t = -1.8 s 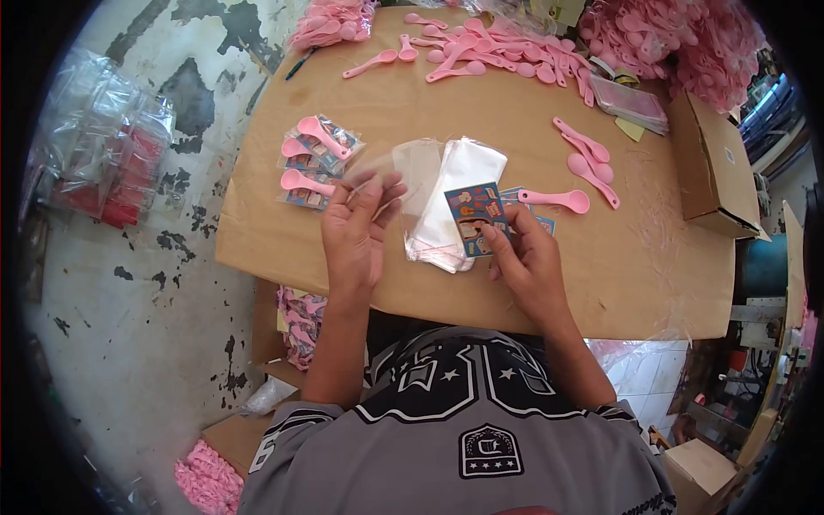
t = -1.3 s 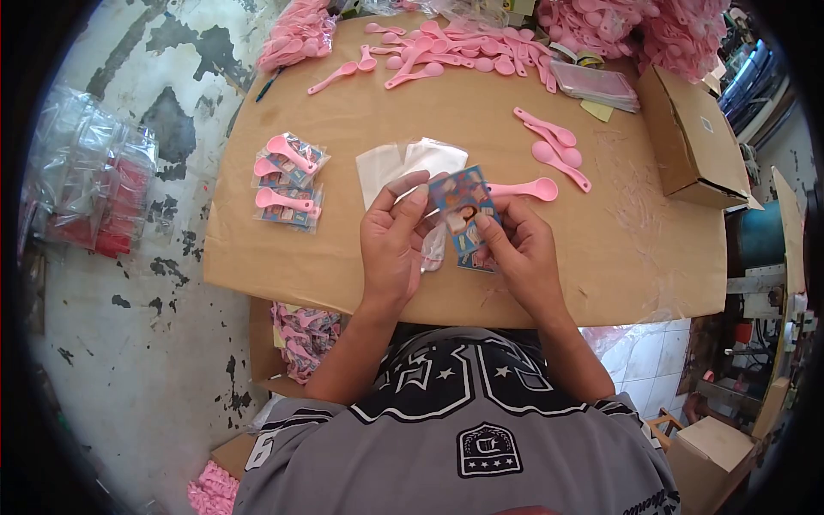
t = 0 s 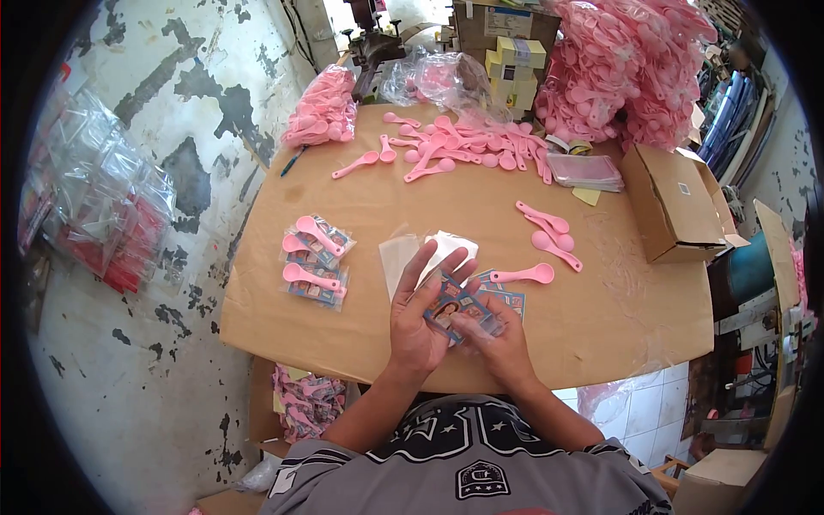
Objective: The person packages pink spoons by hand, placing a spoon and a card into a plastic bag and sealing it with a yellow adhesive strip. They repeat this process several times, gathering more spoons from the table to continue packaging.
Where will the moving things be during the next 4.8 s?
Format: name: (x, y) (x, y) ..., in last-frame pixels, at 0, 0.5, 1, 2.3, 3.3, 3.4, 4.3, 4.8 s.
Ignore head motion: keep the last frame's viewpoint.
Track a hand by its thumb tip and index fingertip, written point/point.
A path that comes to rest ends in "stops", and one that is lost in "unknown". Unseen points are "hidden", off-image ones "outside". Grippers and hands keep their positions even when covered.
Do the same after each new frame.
pink plastic spoon: (525, 274) (525, 274) (510, 275) (427, 290) (417, 271) (418, 271) (457, 349) hidden
blue picture card with yellow back: (461, 313) (443, 296) (399, 282) (432, 303) (424, 284) (426, 285) (467, 316) (485, 330)
clear plastic bag: (463, 314) (457, 306) (395, 279) (440, 306) (425, 289) (427, 291) (468, 303) (487, 315)
left hand: (435, 281)/(429, 240) (451, 280)/(446, 244) (378, 258)/(387, 232) (408, 272)/(437, 256) (423, 260)/(444, 250) (426, 258)/(449, 249) (472, 296)/(471, 265) (491, 315)/(485, 266)
right hand: (459, 312)/(461, 311) (463, 309)/(484, 311) (521, 282)/(511, 263) (464, 323)/(471, 301) (485, 366)/(478, 360) (501, 332)/(486, 324) (503, 286)/(521, 252) (503, 279)/(506, 266)

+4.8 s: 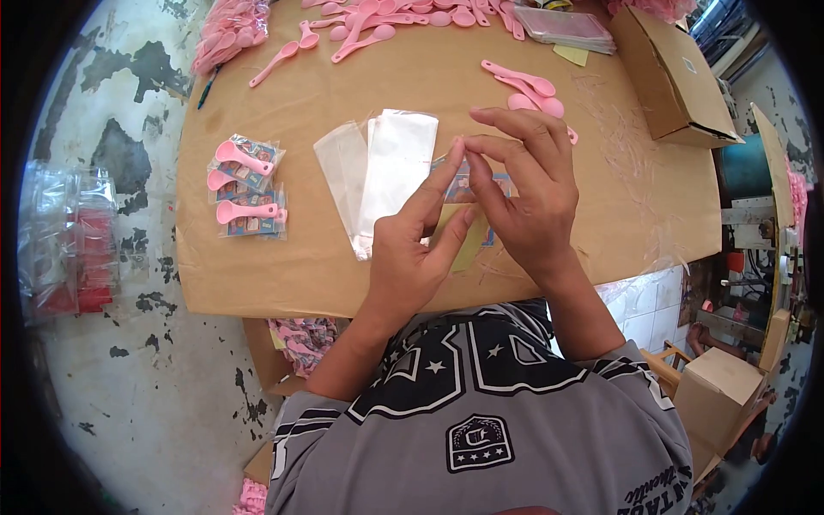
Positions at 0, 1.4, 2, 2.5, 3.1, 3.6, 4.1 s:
pink plastic spoon: hidden (425, 278) (424, 276) (422, 272) (426, 275) (453, 258) (470, 271)
blue picture card with yellow back: (461, 237) (441, 230) (439, 226) (438, 224) (432, 232) (455, 222) (469, 238)
clear plastic bag: (461, 216) (440, 221) (438, 217) (436, 214) (431, 224) (455, 221) (469, 241)
left hand: (467, 215)/(447, 147) (422, 222)/(408, 167) (417, 216)/(405, 164) (413, 213)/(399, 158) (415, 213)/(408, 166) (436, 216)/(437, 186) (420, 237)/(430, 231)
right hand: (477, 162)/(478, 143) outside outside outside (518, 243)/(516, 210) (483, 196)/(477, 193) (503, 218)/(493, 221)

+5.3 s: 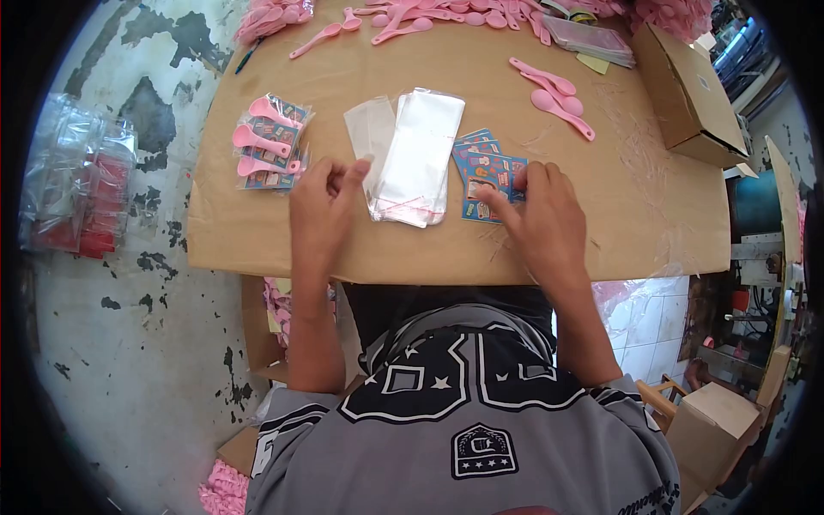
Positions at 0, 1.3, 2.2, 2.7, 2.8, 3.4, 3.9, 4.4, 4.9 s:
blue picture card with yellow back: (497, 184) (542, 175) (449, 207) (455, 193) (448, 211) (449, 181) (457, 183) (437, 192) (382, 189)
clear plastic bag: (371, 136) (360, 152) (305, 169) (381, 180) (384, 176) (437, 164) (444, 167) (448, 193) (388, 190)
left hand: (362, 165)/(346, 178) (361, 162)/(334, 145) (313, 174)/(285, 148) (393, 171)/(360, 134) (400, 175)/(367, 137) (448, 186)/(398, 136) (389, 175)/(414, 147) (413, 167)/(401, 109) (356, 155)/(372, 125)
right hand: (487, 197)/(526, 189) (545, 186)/(547, 182) (463, 219)/(461, 209) (463, 211)/(458, 197) (462, 223)/(458, 205) (484, 181)/(484, 177) (474, 194)/(482, 196) (458, 205)/(477, 214) (495, 197)/(497, 189)

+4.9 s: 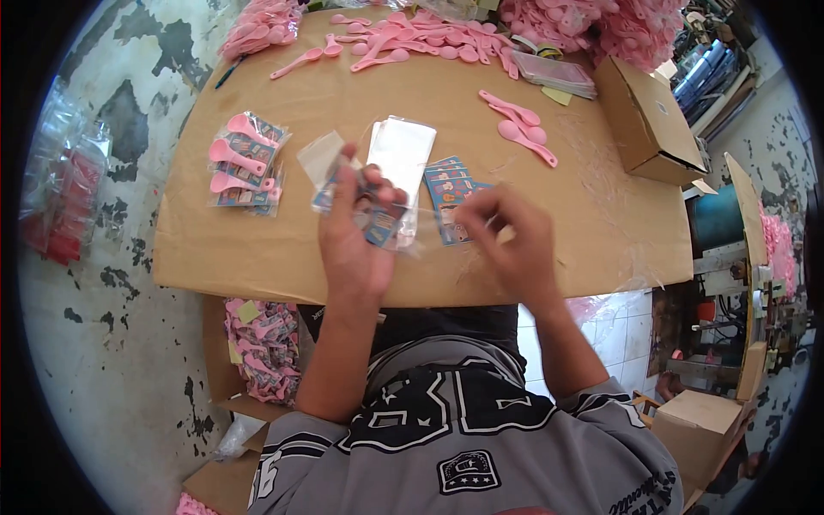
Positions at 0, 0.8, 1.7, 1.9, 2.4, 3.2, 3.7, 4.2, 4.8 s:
pink plastic spoon: (525, 140) (442, 226) (434, 213) (427, 214) (389, 192) (398, 198) (447, 185) (463, 217) (467, 235)
blue picture card with yellow back: (360, 206) (319, 186) (337, 182) (332, 181) (378, 197) (402, 212) (438, 228) (448, 252) (447, 257)
clear plastic bag: (364, 209) (319, 184) (333, 179) (330, 178) (391, 199) (425, 240) (442, 203) (457, 228) (456, 238)
left hand: (338, 172)/(353, 145) (264, 174)/(288, 135) (291, 168)/(318, 130) (283, 166)/(310, 128) (330, 165)/(367, 135) (384, 168)/(412, 149) (442, 199)/(442, 165) (465, 225)/(459, 164) (462, 246)/(464, 185)
right hand: (467, 217)/(470, 208) (480, 247)/(467, 232) (485, 233)/(476, 219) (482, 234)/(470, 220) (441, 230)/(444, 207) (443, 218)/(413, 204) (448, 216)/(468, 149) (492, 178)/(495, 153) (537, 160)/(541, 148)

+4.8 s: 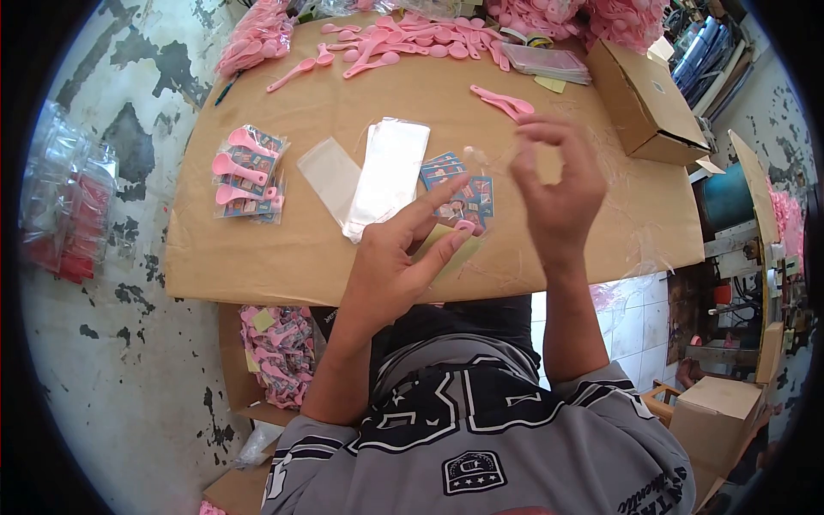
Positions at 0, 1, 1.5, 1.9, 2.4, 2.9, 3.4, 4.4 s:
pink plastic spoon: (463, 228) (437, 200) (425, 197) (423, 200) (241, 158) stops
blue picture card with yellow back: (445, 251) (446, 235) (436, 231) (429, 218) (243, 165) stops
clear plastic bag: (453, 232) (448, 234) (439, 231) (438, 214) (243, 165) stops
blue picture card with yellow back: (469, 203) (469, 203) (469, 203) (469, 203) (469, 203) (455, 191) (476, 193) (375, 237)
clear plastic bag: (331, 178) (331, 178) (331, 178) (331, 178) (331, 178) (327, 160) (340, 183) (349, 189)
left hand: (456, 238)/(454, 177) (408, 211)/(418, 198) (406, 203)/(399, 178) (408, 232)/(413, 205) (338, 209)/(320, 222) (335, 197)/(327, 204) (330, 200)/(324, 189) (325, 202)/(326, 179)
right hand: (524, 146)/(526, 133) (475, 196)/(463, 198) (461, 196)/(459, 167) (485, 180)/(488, 150) (458, 209)/(488, 195) (470, 199)/(490, 198) (485, 183)/(491, 169) (387, 232)/(388, 222)

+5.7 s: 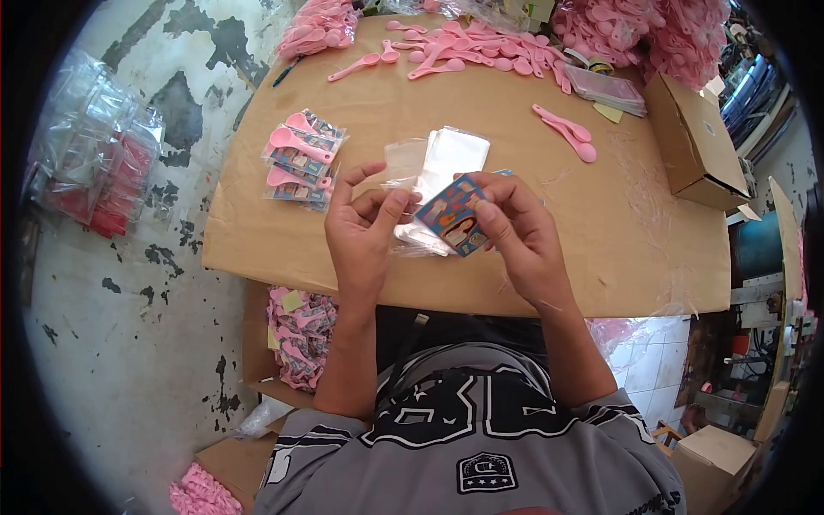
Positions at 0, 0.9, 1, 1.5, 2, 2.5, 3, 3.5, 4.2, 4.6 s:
blue picture card with yellow back: (460, 215) (471, 185) (468, 189) (509, 186) (470, 206) (467, 210) (462, 203) (450, 222) (440, 209) (418, 200)
clear plastic bag: (409, 206) (421, 224) (423, 222) (395, 196) (410, 196) (428, 199) (441, 191) (456, 228) (456, 228) (424, 210)
left hand: (402, 189)/(379, 164) (399, 201)/(421, 212) (404, 200)/(438, 213) (405, 177)/(419, 165) (424, 178)/(437, 165) (450, 191)/(458, 173) (479, 203)/(483, 173) (437, 183)/(418, 131) (447, 184)/(456, 145) (394, 164)/(396, 127)
right hand: (484, 205)/(476, 207) (503, 190)/(497, 189) (499, 195)/(494, 194) (536, 183)/(527, 189) (497, 215)/(489, 212) (498, 215)/(499, 210) (491, 214)/(485, 205) (477, 227)/(485, 233) (457, 234)/(487, 221) (484, 255)/(486, 240)

